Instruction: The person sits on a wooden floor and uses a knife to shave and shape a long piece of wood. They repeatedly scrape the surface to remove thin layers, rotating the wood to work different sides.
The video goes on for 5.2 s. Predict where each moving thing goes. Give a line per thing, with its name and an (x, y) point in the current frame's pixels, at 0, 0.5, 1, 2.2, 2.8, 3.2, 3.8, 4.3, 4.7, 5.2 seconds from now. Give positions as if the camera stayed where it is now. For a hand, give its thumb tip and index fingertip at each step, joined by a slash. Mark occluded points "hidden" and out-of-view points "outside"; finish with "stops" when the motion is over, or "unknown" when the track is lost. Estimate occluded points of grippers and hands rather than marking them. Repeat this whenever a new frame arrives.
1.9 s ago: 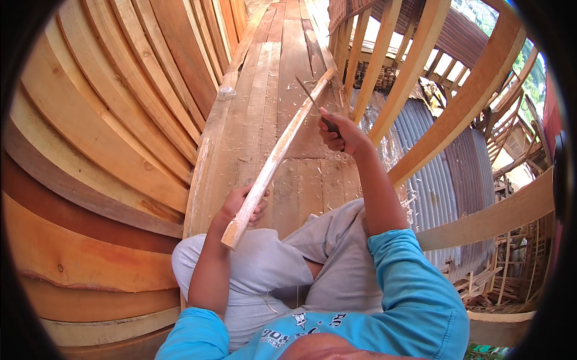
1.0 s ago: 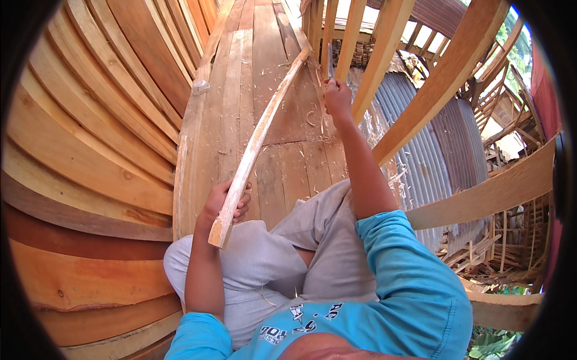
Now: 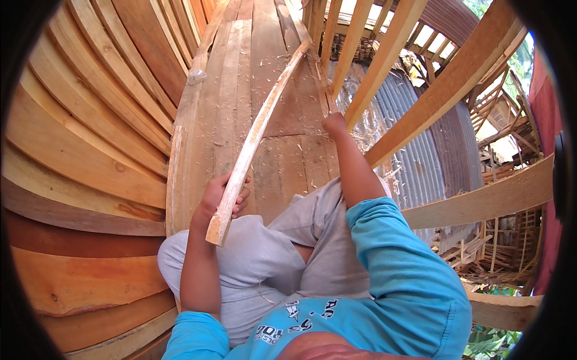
long pale wooden stick: (255, 134) (254, 134) (247, 135) (256, 135) (269, 135) (250, 138) (261, 144) (268, 138) (259, 136) (259, 133)
knife with dark handle: (326, 106) (268, 109) (247, 140) (249, 155) (315, 92) (259, 130) (269, 149) (286, 109) (259, 147) (256, 143)
left hand: (233, 170)/(248, 182) (236, 167)/(248, 175) (233, 164)/(245, 171) (241, 166)/(253, 177) (244, 168)/(261, 183) (227, 165)/(244, 178) (242, 168)/(257, 187) (248, 167)/(264, 182) (239, 165)/(255, 179) (242, 161)/(255, 175)
right hand: (326, 122)/(329, 122) (281, 127)/(282, 120) (265, 150)/(270, 147) (265, 143)/(275, 155) (322, 98)/(324, 106) (275, 120)/(287, 138) (279, 139)/(287, 152) (300, 104)/(304, 115) (270, 139)/(280, 150) (270, 130)/(280, 140)

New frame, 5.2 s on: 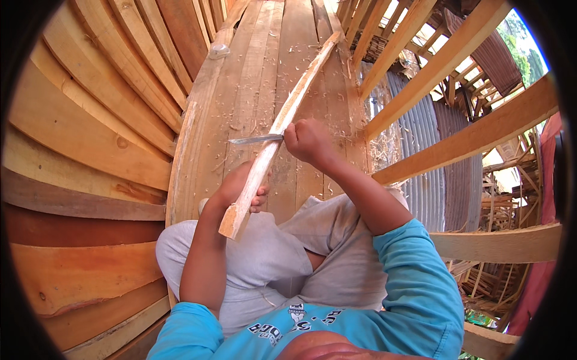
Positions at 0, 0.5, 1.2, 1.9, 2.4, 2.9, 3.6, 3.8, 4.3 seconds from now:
long pale wooden stick: (279, 129) (286, 130) (286, 131) (264, 132) (272, 138) (275, 129) (286, 139) (273, 141) (283, 139)
knife with dark handle: (271, 138) (299, 112) (308, 94) (291, 113) (285, 131) (290, 111) (301, 101) (281, 118) (304, 95)
left hand: (256, 158)/(269, 174) (263, 156)/(278, 173) (265, 160)/(280, 177) (243, 161)/(254, 172) (257, 167)/(268, 178) (258, 163)/(266, 172) (270, 171)/(282, 184) (257, 170)/(267, 184) (266, 171)/(276, 185)
right hand: (289, 126)/(297, 138) (316, 106)/(320, 119) (328, 96)/(329, 106) (306, 118)/(309, 136) (297, 123)/(304, 138) (304, 109)/(308, 121) (318, 92)/(322, 108) (307, 105)/(311, 121) (320, 94)/(322, 109)

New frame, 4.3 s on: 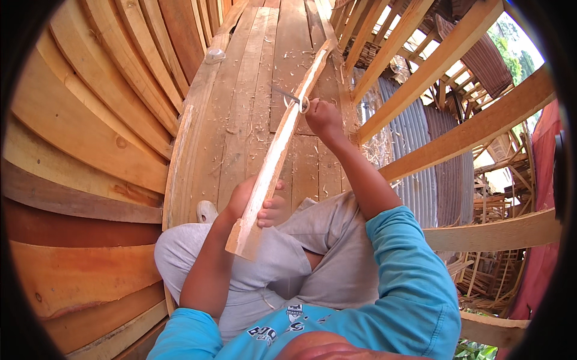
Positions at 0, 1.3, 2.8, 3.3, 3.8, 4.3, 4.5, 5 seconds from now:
long pale wooden stick: (280, 142) (276, 148) (260, 139) (271, 145) (276, 148) (267, 147) stops
knife with dark handle: (298, 100) (301, 102) (302, 104) (270, 144) (312, 102) (268, 148) (281, 130) (266, 138)
left hand: (264, 173)/(274, 186) (256, 181)/(270, 197) (234, 155)/(265, 166) (250, 160)/(271, 177) (258, 167)/(275, 182) (248, 163)/(266, 177) (250, 164)/(267, 177) (249, 162)/(264, 173)
right hand: (314, 99)/(316, 114) (314, 101)/(315, 117) (312, 113)/(317, 125) (286, 134)/(292, 151) (326, 107)/(325, 118) (283, 140)/(291, 152) (297, 124)/(301, 134) (285, 131)/(291, 146)

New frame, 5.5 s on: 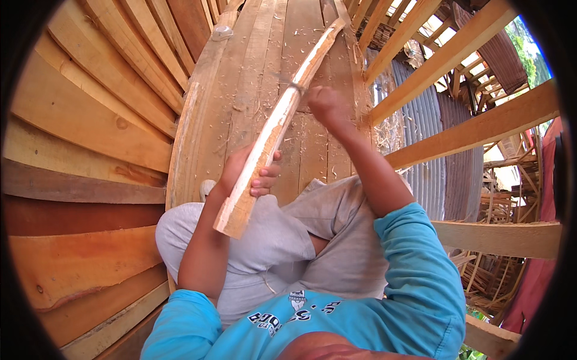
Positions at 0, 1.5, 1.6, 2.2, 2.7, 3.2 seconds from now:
long pale wooden stick: (278, 123) (274, 111) (276, 109) (282, 107) (280, 108) (293, 108)
knife with dark handle: (301, 90) (329, 95) (328, 97) (320, 90) (304, 80) (341, 114)
left hand: (259, 140)/(275, 157) (248, 133)/(264, 147) (247, 133)/(263, 147) (249, 135)/(265, 148) (249, 136)/(265, 150) (278, 147)/(275, 153)
right hand: (317, 94)/(320, 102) (335, 96)/(328, 104) (332, 98)/(325, 106) (315, 98)/(308, 106) (308, 82)/(310, 102) (339, 102)/(347, 100)

